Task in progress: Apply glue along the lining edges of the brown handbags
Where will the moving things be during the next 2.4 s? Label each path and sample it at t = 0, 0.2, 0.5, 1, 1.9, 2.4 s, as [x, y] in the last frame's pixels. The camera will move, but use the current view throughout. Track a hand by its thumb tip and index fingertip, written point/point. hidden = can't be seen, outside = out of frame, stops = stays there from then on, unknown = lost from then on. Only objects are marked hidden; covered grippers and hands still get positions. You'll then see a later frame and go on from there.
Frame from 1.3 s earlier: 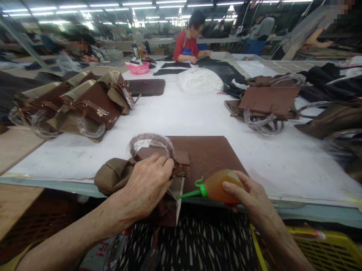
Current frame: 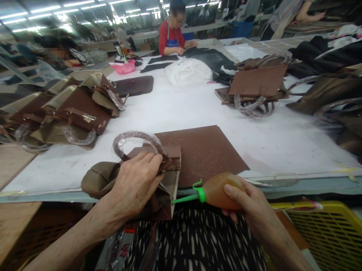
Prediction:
amber glue bottle with green nozzle: [222, 191] [222, 192] [222, 197] [229, 204] [219, 190] [210, 164]
right hand: [223, 183]/[219, 184] [224, 185]/[219, 186] [222, 188]/[216, 189] [232, 195]/[226, 189] [220, 188]/[223, 176] [212, 164]/[216, 155]

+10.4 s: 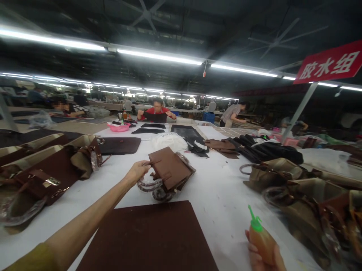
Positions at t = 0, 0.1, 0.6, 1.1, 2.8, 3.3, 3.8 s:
amber glue bottle with green nozzle: hidden [261, 244] [254, 222] [200, 192] [186, 201] [181, 213] [188, 210]
brown and olive handbag: [169, 169] [167, 166] [150, 255] [143, 263] hidden [138, 261] [137, 258]
left hand: [151, 167]/[152, 167] [149, 164]/[152, 161] outside/[109, 253] [96, 259]/[109, 246] unknown

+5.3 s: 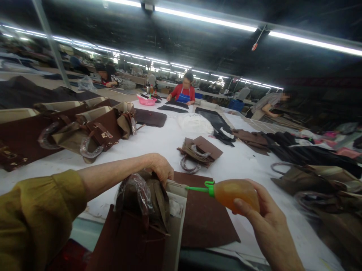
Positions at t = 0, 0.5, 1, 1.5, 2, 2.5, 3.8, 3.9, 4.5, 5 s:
amber glue bottle with green nozzle: [234, 196] [236, 197] [236, 202] [240, 208] [238, 209] [235, 206] [227, 233] [227, 237] [223, 255] [231, 225]
brown and olive handbag: [144, 222] [146, 222] [145, 222] [144, 225] [146, 224] [149, 223] [150, 229] [150, 230] [150, 230] [162, 176]
left hand: [161, 197]/[163, 197] [161, 199]/[164, 198] [161, 194]/[165, 198] [163, 190]/[166, 193] [166, 187]/[169, 187] [167, 186]/[169, 186] [169, 185]/[170, 186] [169, 185]/[170, 186] [169, 188]/[169, 188] [173, 158]/[172, 158]
right hand: [236, 194]/[239, 182] [238, 198]/[243, 183] [238, 204]/[242, 189] [243, 209]/[245, 193] [241, 209]/[241, 195] [238, 207]/[242, 193] [229, 237]/[233, 216] [228, 242]/[232, 219] [223, 260]/[225, 232] [237, 223]/[231, 211]

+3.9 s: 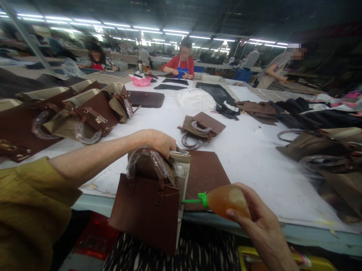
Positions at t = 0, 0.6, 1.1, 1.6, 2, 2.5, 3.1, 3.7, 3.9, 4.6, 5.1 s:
amber glue bottle with green nozzle: [226, 202] [222, 215] [231, 191] [216, 172] [211, 168] [211, 173] [210, 174] [211, 182] [211, 186] [210, 193] [209, 205]
brown and olive handbag: [152, 200] [150, 201] [154, 152] [153, 174] [152, 179] [149, 183] [149, 184] [147, 189] stops
left hand: [167, 161]/[169, 162] [167, 163]/[168, 164] [165, 132]/[164, 132] [168, 156]/[171, 152] [165, 161]/[169, 156] [165, 163]/[167, 160] [166, 162]/[167, 162] [162, 172]/[163, 169] [162, 173]/[163, 171] [162, 175]/[163, 173] [162, 175]/[162, 174]
right hand: [227, 205]/[232, 186] [222, 220]/[225, 197] [237, 189]/[232, 179] [219, 172]/[223, 165] [212, 168]/[218, 161] [212, 171]/[216, 165] [211, 173]/[216, 166] [212, 180]/[216, 174] [213, 184]/[216, 178] [212, 189]/[214, 184] [211, 202]/[212, 194]

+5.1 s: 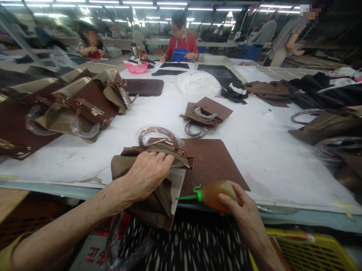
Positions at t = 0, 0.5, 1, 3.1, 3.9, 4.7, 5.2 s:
amber glue bottle with green nozzle: [218, 195] [218, 216] [218, 215] [217, 198] [224, 220] [223, 232] [221, 237]
left hand: [166, 167]/[166, 166] [167, 165]/[166, 164] [168, 165]/[167, 163] [166, 164]/[169, 161] [168, 162]/[166, 160] stops
right hand: [221, 193]/[221, 184] [221, 213]/[221, 199] [221, 213]/[224, 199] [222, 197]/[225, 186] [228, 215]/[221, 208] [229, 221]/[218, 222] [226, 225]/[217, 225]

